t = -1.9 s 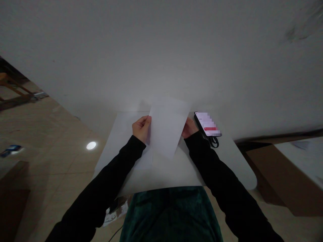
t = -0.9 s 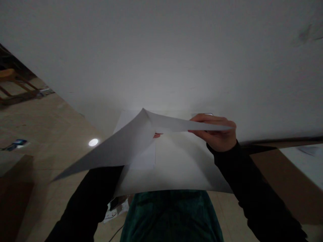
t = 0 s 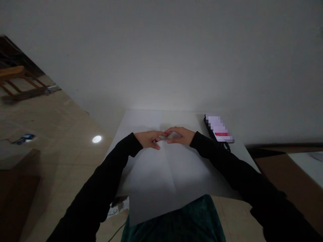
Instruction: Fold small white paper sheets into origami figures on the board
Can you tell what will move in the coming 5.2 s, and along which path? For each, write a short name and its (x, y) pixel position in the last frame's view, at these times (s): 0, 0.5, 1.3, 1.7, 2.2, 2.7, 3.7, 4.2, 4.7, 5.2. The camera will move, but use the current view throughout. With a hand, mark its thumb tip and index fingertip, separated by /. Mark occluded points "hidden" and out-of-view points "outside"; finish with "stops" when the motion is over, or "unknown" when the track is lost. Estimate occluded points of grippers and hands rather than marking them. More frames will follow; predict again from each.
white paper sheet: (169, 175) (168, 164) (168, 162) (166, 158) (169, 159) (166, 155) (172, 136) (181, 117) (183, 108) (199, 92)
white paper half-sheet: hidden hidden hidden hidden hidden hidden hidden hidden (149, 102) (138, 94)
left hand: (160, 149)/(169, 136) (162, 137)/(162, 135) (165, 134)/(163, 133) (165, 130)/(162, 129) (163, 135)/(160, 134) (160, 133)/(157, 133) (148, 125)/(143, 125) (155, 115)/(151, 120) (142, 108)/(141, 111) (132, 104)/(132, 107)
right hand: (168, 142)/(164, 135) (168, 136)/(169, 136) (170, 132)/(171, 133) (170, 128)/(172, 130) (175, 130)/(177, 132) (179, 128)/(180, 129) (193, 124)/(196, 125) (199, 103)/(203, 103) (191, 106)/(190, 108) (210, 96)/(205, 97)

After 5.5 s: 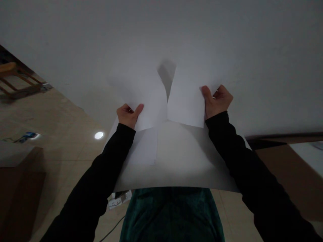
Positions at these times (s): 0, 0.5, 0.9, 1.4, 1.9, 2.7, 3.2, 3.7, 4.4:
white paper sheet: (189, 93) (175, 95) (169, 97) (189, 86) (227, 58) (166, 111) (165, 97) (176, 110) (178, 115)
white paper half-sheet: (142, 97) (116, 80) (117, 84) (118, 80) (141, 100) (151, 126) stops
left hand: (142, 103)/(137, 105) (121, 99)/(123, 102) (122, 101)/(123, 101) (121, 101)/(120, 103) (130, 106)/(128, 109) (154, 110)/(149, 119) (162, 113)/(157, 119) (153, 111)/(162, 109) (172, 112)/(171, 112)
right hand: (203, 87)/(204, 87) (184, 101)/(186, 100) (179, 105)/(176, 108) (200, 96)/(197, 104) (226, 81)/(222, 92) (182, 100)/(180, 104) (179, 111)/(173, 105) (179, 103)/(181, 102) (176, 116)/(178, 115)

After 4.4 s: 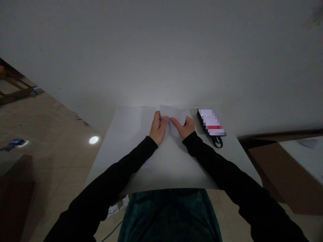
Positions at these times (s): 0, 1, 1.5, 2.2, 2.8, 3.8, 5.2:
right hand: (171, 119)/(173, 117) (172, 119)/(173, 114) (170, 119)/(172, 118) (169, 121)/(171, 120) (176, 115)/(180, 115) (185, 110)/(187, 110) (172, 121)/(173, 124)

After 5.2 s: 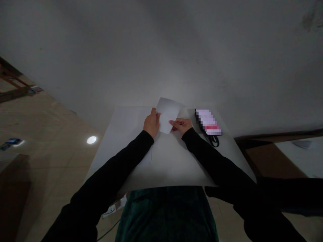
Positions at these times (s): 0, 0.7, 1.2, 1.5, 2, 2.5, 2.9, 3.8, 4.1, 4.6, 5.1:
white paper sheet: (167, 115) (165, 113) (163, 111) (161, 110) (166, 115) (166, 118) (165, 120) (164, 121) (165, 119) (174, 122) (174, 123)
left hand: (159, 113)/(157, 111) (159, 112)/(157, 113) (156, 111)/(155, 112) (155, 110)/(153, 112) (163, 113)/(162, 112) (164, 117)/(163, 118) (162, 114)/(159, 121) (163, 116)/(161, 120) (163, 118)/(160, 107) (171, 121)/(170, 121) (171, 117)/(167, 112)
right hand: (170, 121)/(171, 124) (166, 124)/(168, 128) (165, 124)/(167, 127) (166, 124)/(169, 123) (171, 121)/(177, 129) (174, 119)/(177, 128) (176, 121)/(175, 112) (172, 125)/(171, 122) (175, 119)/(174, 120) (181, 113)/(181, 115) (180, 115)/(180, 117)

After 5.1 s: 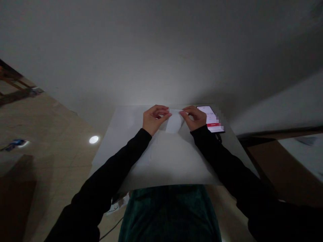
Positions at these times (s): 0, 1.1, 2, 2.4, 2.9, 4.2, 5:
white paper sheet: (175, 122) (182, 125) stops
left hand: (172, 115)/(168, 110) (177, 118)/(173, 115) stops

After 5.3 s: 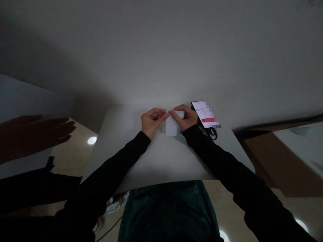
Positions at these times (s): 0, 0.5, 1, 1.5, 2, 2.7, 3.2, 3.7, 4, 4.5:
white paper sheet: (174, 124) (169, 121) (168, 121) (160, 117) (159, 118) (150, 121) (158, 120) (162, 118) (165, 116) (161, 113)
left hand: (169, 115)/(165, 113) (164, 112)/(160, 110) (163, 111)/(160, 110) (160, 106)/(158, 105) (162, 113)/(163, 115) (157, 112)/(156, 111) (159, 108)/(156, 107) (160, 107)/(157, 105) (159, 107)/(156, 105) (155, 104)/(151, 102)
right hand: (170, 112)/(174, 110) (173, 109)/(173, 108) (173, 109)/(174, 108) (173, 108)/(173, 106) (170, 119)/(170, 118) (166, 121)/(165, 116) (169, 113)/(168, 115) (169, 111)/(170, 114) (169, 111)/(169, 115) (167, 114)/(168, 118)

